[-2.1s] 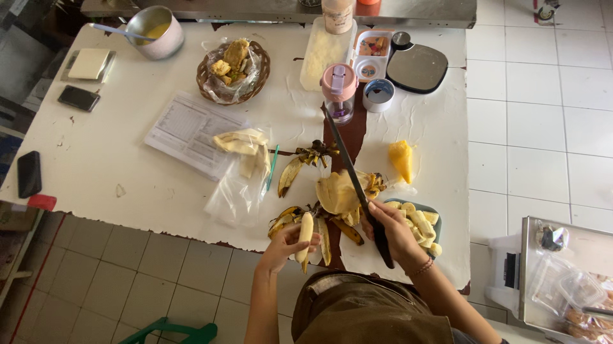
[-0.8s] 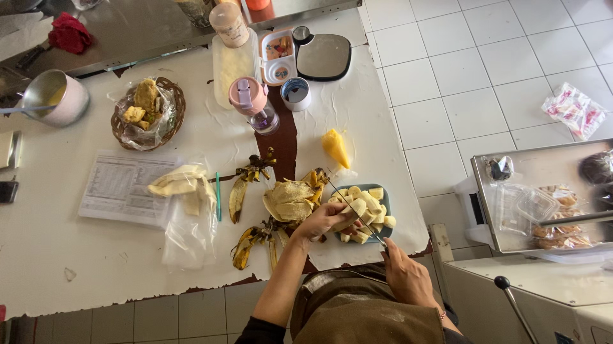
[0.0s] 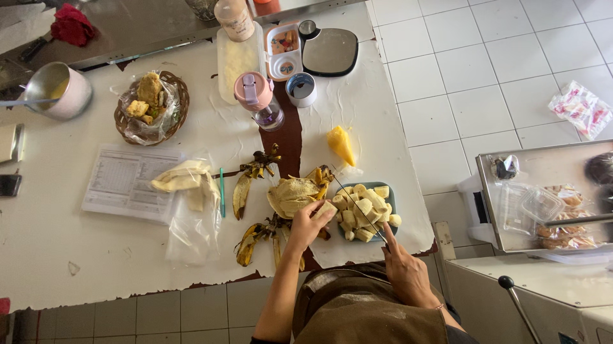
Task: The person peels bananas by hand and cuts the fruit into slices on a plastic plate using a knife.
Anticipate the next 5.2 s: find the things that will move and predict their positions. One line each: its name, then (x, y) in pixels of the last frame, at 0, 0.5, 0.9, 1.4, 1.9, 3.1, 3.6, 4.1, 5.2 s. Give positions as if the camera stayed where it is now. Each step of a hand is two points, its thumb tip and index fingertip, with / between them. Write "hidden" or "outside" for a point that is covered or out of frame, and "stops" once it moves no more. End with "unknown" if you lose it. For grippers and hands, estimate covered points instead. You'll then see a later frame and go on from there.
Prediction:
large black knife: (362, 212) (357, 218) (355, 208) (370, 202) (357, 216) (363, 207) (368, 204) (365, 201) (347, 205)
peeled banana: (325, 211) (351, 232) (323, 212) (324, 218) (344, 211) (324, 213) (338, 208) (345, 206) (347, 209)
left hand: (332, 211)/(328, 202) (361, 239)/(362, 206) (327, 215)/(327, 207) (322, 222)/(323, 210) (347, 213)/(352, 204) (330, 211)/(330, 202) (335, 213)/(336, 203) (344, 213)/(343, 201) (346, 211)/(345, 200)
right hand: (385, 253)/(390, 226) (380, 254)/(385, 223) (371, 243)/(378, 213) (383, 243)/(393, 215) (378, 251)/(380, 226) (387, 246)/(382, 213) (378, 239)/(381, 214) (383, 236)/(381, 206) (366, 235)/(370, 219)

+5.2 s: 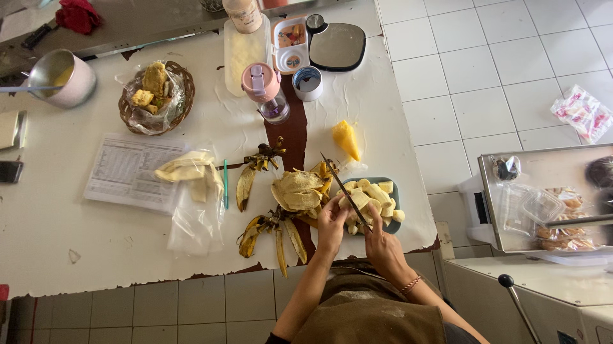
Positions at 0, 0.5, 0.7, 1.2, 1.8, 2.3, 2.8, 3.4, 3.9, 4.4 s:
large black knife: (350, 198) (353, 189) (374, 183) (427, 197) (441, 204) (405, 188) (356, 169) (359, 162) (370, 169) (378, 175)
left hand: (348, 204)/(347, 193) (350, 209)/(347, 200) (353, 206)/(346, 197) (349, 172)/(360, 169) (364, 199)/(368, 179) (333, 214)/(339, 193) (321, 207)/(352, 192) (332, 202)/(342, 201) (337, 219)/(337, 210) (370, 210)/(360, 189)
right hand: (368, 229)/(372, 212) (369, 222)/(373, 194) (382, 219)/(386, 194) (426, 216)/(434, 196) (441, 220)/(445, 201) (402, 207)/(408, 188) (378, 175)/(367, 169) (373, 176)/(366, 166) (381, 200)/(380, 178) (381, 206)/(384, 188)

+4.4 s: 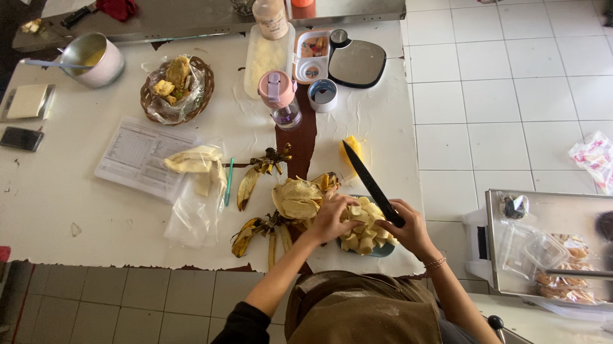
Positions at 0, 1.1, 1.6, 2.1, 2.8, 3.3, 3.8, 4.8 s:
large black knife: (377, 193) (338, 246) (314, 269) (303, 264) (281, 245) (284, 246) (278, 245) (276, 233)
banana stem with empty peels: (276, 226) (276, 226) (276, 226) (276, 226) (264, 214) (256, 213) (263, 216) (265, 213)
left hand: (365, 226)/(359, 204) (244, 236)/(232, 224) (247, 239)/(230, 223) (244, 227)/(243, 220) (245, 237)/(247, 234) (251, 233)/(231, 219) (245, 235)/(241, 222) (256, 232)/(232, 222)
right hand: (377, 224)/(382, 207) (349, 261)/(342, 231) (329, 288)/(324, 268) (318, 288)/(317, 268) (300, 270)/(290, 246) (313, 275)/(294, 249) (310, 267)/(288, 239) (298, 250)/(279, 229)

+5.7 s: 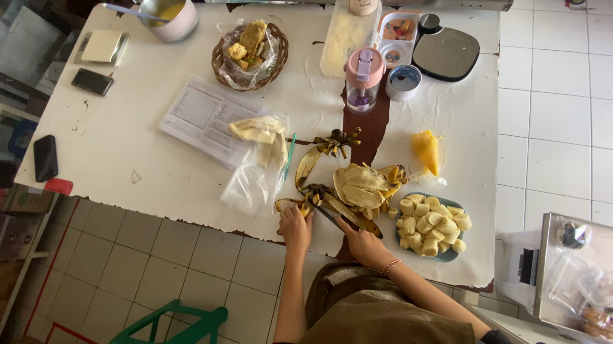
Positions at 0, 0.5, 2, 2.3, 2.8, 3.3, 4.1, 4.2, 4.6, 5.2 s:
large black knife: (339, 225) (338, 223) (368, 184) (387, 179) (406, 194) (414, 201) (397, 206) (383, 205) (369, 156) (372, 179)
yellow banana with brown-spotted skin: (301, 211) (249, 190) (310, 199) (316, 195) (382, 208) (409, 224) (324, 209) (302, 197) (251, 194) (273, 193)
left hand: (311, 210)/(295, 205) (262, 184)/(246, 185) (312, 196)/(312, 192) (319, 196)/(317, 189) (393, 217)/(389, 198) (418, 237)/(418, 210) (309, 216)/(318, 197) (278, 197)/(291, 183) (223, 184)/(238, 173) (250, 181)/(269, 174)
right hand: (352, 239)/(340, 212) (356, 242)/(344, 215) (379, 215)/(385, 212) (395, 219)/(401, 221) (428, 229)/(431, 218) (443, 237)/(429, 214) (411, 218)/(402, 231) (397, 215)/(388, 227) (384, 162)/(371, 183) (356, 209)/(401, 180)

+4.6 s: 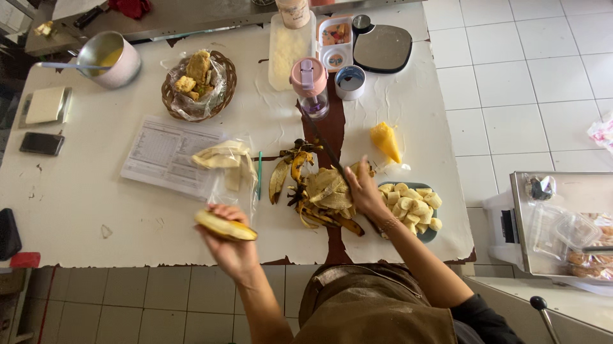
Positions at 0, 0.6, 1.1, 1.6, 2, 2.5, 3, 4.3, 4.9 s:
large black knife: (335, 162) (344, 183) (342, 188) (335, 199) (334, 202) (331, 213) (385, 200) (357, 197) (359, 191)
yellow banana with brown-spotted skin: (226, 226) (249, 219) (251, 219) (255, 219) (261, 219) (268, 218) (337, 208) (346, 206) (352, 215)
left hand: (195, 223)/(209, 209) (223, 213)/(241, 202) (227, 212)/(244, 201) (231, 211)/(248, 201) (236, 211)/(254, 201) (247, 210)/(264, 196) (324, 197)/(334, 194) (325, 205)/(341, 196) (332, 213)/(353, 209)
right hand: (350, 166)/(344, 187) (336, 215)/(371, 178) (340, 217)/(366, 184) (359, 228)/(359, 190) (356, 233)/(360, 223) (361, 240)/(363, 231) (395, 227)/(408, 216) (376, 227)/(369, 201) (374, 224)/(370, 205)

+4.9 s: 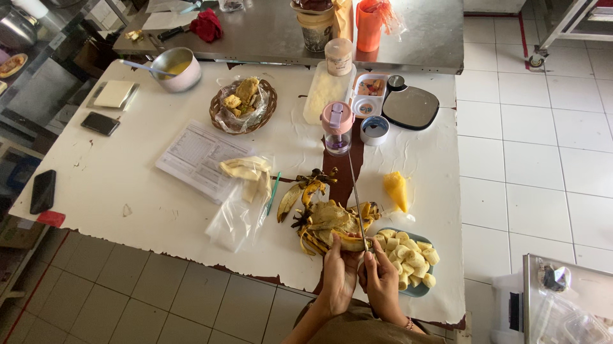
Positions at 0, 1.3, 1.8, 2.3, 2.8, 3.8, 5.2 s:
large black knife: (361, 222) (347, 228) (362, 176) (335, 204) (304, 242) (365, 167) (306, 236)
yellow banana with brown-spotted skin: (350, 242) (340, 252) (335, 255) (308, 239) (311, 231) (320, 248) (313, 229)
left hand: (332, 236)/(351, 237) (343, 242)/(350, 235) (335, 254)/(340, 233) (304, 235)/(313, 227) (302, 224)/(317, 234) (314, 245)/(327, 236) (304, 226)/(319, 224)
right hand: (369, 255)/(370, 237) (362, 261)/(356, 245) (373, 200)/(374, 187) (345, 207)/(347, 226) (330, 262)/(325, 233) (375, 181)/(368, 197) (334, 259)/(325, 237)

